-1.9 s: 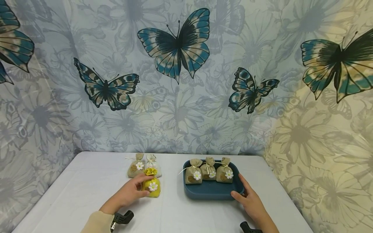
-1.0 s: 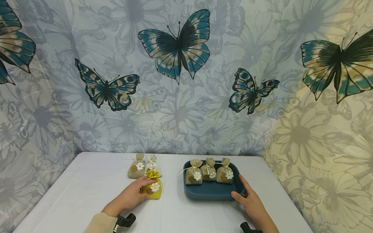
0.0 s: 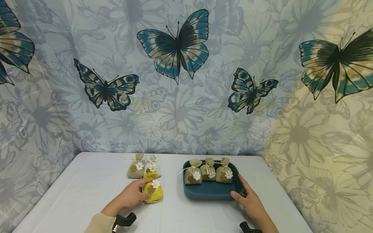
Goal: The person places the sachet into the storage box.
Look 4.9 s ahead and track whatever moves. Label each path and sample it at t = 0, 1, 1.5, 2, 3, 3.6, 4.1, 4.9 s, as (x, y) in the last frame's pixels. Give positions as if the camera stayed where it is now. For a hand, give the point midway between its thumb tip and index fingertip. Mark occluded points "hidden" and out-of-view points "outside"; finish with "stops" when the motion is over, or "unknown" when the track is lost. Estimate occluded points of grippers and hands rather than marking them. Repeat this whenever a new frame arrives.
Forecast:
yellow sachet with white flower: (153, 190) (171, 172) (196, 167) (216, 171) (225, 181) (226, 183) stops
left hand: (158, 190) (175, 172) (199, 166) (219, 171) (231, 183) stops

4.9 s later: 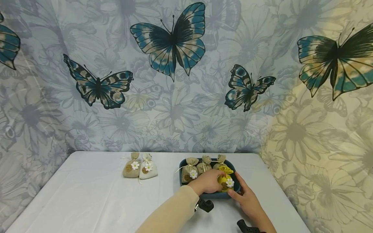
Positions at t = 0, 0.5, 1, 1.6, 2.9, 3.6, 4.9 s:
beige burlap sachet with white flower: (132, 168) (132, 168) (132, 168) (132, 168) (131, 169) (131, 173) (130, 180)
left hand: (230, 182) (228, 182) (202, 167) (148, 157) (136, 169) (136, 175) (136, 181)

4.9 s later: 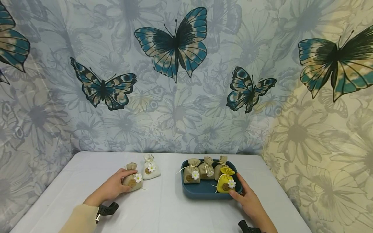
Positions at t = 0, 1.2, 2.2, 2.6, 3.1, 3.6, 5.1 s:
beige burlap sachet with white flower: (133, 180) (160, 165) (208, 173) (212, 178) (212, 181) stops
left hand: (139, 181) (162, 164) (211, 171) (216, 178) (216, 183) (213, 183) (199, 165)

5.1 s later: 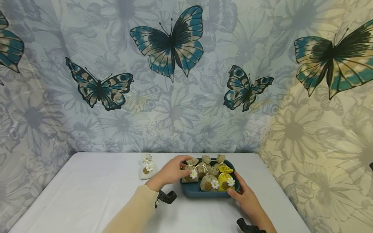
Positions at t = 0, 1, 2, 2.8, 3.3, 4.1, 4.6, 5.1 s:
white sachet with white flower: (149, 168) (149, 169) (151, 171) (153, 176) (155, 173) (181, 166) (192, 172) (193, 175)
left hand: (197, 165) (151, 166) (156, 174) (156, 178) (158, 176) (185, 168) (197, 174) (199, 177)

